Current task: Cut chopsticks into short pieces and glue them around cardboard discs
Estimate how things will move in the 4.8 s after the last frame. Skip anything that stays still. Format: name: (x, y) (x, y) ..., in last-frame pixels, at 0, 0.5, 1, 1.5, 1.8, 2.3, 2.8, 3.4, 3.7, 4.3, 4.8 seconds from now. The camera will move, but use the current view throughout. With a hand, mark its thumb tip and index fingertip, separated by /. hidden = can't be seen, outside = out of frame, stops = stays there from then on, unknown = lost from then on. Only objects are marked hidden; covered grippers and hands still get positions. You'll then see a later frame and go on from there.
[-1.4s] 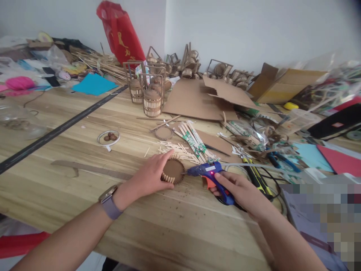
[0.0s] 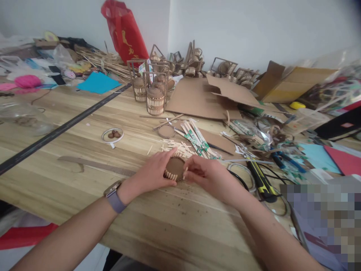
blue hot glue gun: (213, 168) (213, 168) (213, 168) (213, 168) (213, 168) (204, 167) (209, 168) (219, 165) (221, 175) (210, 187) (208, 188)
short chopstick piece: (184, 174) (179, 180) (178, 179) (178, 179) (178, 179) hidden hidden hidden hidden hidden hidden
left hand: (176, 184)/(180, 148) (177, 186)/(179, 148) (177, 185)/(179, 148) (176, 184)/(179, 148) (176, 179)/(179, 148) (175, 180)/(179, 149) (173, 180)/(179, 149) stops
right hand: (186, 173)/(186, 175) (183, 180)/(180, 182) (182, 179)/(180, 181) (181, 179)/(181, 182) (181, 179)/(180, 181) (203, 166)/(208, 172) (213, 176)/(213, 176) (215, 177)/(218, 179) (207, 185)/(210, 187) (198, 192)/(201, 194) (197, 193)/(205, 197)

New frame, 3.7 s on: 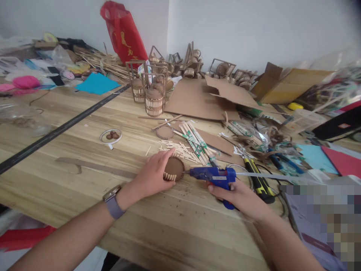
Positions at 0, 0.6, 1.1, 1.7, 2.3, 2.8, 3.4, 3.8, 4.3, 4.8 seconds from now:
blue hot glue gun: (219, 176) (208, 188) (206, 189) (206, 189) (206, 189) (215, 175) (205, 185) stops
short chopstick piece: hidden hidden hidden hidden hidden hidden hidden (191, 157) (181, 176) (177, 178)
right hand: (205, 186)/(209, 188) (197, 193)/(200, 195) (195, 194)/(203, 198) (195, 193)/(202, 197) (195, 192)/(199, 195) (209, 174)/(214, 187) (203, 165)/(197, 167) (199, 163)/(192, 160) (184, 177)/(181, 179) (181, 177)/(178, 180)

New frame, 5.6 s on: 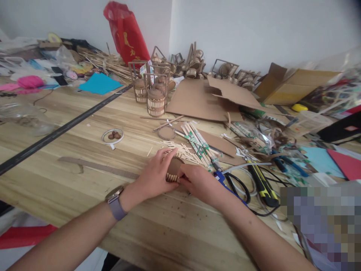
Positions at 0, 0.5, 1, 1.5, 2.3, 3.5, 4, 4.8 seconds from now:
blue hot glue gun: (219, 176) (219, 176) (215, 183) (216, 180) (221, 191) (210, 195) (209, 195) (217, 175)
right hand: (181, 179)/(179, 181) (183, 178)/(180, 178) (219, 191)/(225, 188) (223, 186)/(223, 191) (206, 195)/(207, 195) (199, 198)/(206, 202) (199, 199)/(204, 201) (207, 180)/(207, 187)

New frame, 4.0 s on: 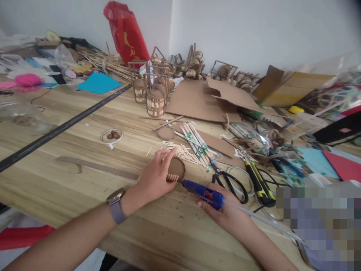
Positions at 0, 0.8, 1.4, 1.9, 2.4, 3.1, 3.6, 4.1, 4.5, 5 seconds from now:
blue hot glue gun: (208, 195) (215, 175) (203, 172) (213, 167) (213, 167) (213, 167) (213, 167) (213, 167) (207, 170) (208, 172)
right hand: (198, 199)/(203, 201) (206, 180)/(206, 187) (204, 165)/(203, 166) (192, 155)/(187, 155) (191, 177)/(188, 179) (183, 176)/(182, 180) (180, 177)/(183, 181) (180, 178)/(182, 181) (208, 175)/(215, 179) (211, 182)/(214, 184)

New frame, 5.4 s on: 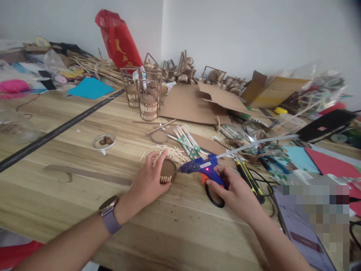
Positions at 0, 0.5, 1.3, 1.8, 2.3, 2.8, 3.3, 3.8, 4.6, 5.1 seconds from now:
blue hot glue gun: (205, 166) (206, 183) (199, 191) (198, 191) (198, 191) (198, 191) (198, 192) (207, 178) (205, 170) (205, 170)
right hand: (208, 179)/(211, 177) (196, 191)/(193, 188) (190, 194)/(193, 196) (190, 194)/(192, 195) (189, 195)/(192, 196) (189, 195)/(192, 196) (189, 194)/(191, 195) (195, 183)/(197, 189) (194, 164)/(193, 167) (175, 158)/(177, 154)

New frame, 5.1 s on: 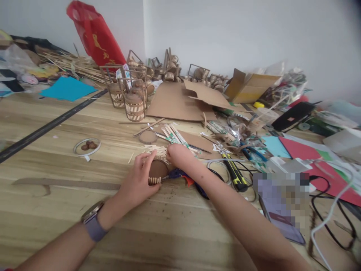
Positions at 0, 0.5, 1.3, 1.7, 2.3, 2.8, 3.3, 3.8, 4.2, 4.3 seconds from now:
blue hot glue gun: (182, 175) (182, 175) (182, 175) (182, 175) (182, 175) (182, 175) (182, 175) (188, 171) (195, 163) (199, 162)
short chopstick piece: hidden (168, 149) (164, 180) (162, 180) (163, 180) hidden hidden hidden hidden hidden
right hand: (165, 157)/(167, 153) (172, 151)/(169, 147) (169, 179)/(164, 182) (167, 178)/(164, 180) (164, 177)/(166, 179) (164, 176)/(166, 179) (174, 175)/(176, 175) (195, 185)/(199, 187) (199, 177)/(205, 177) (199, 178)/(201, 175)

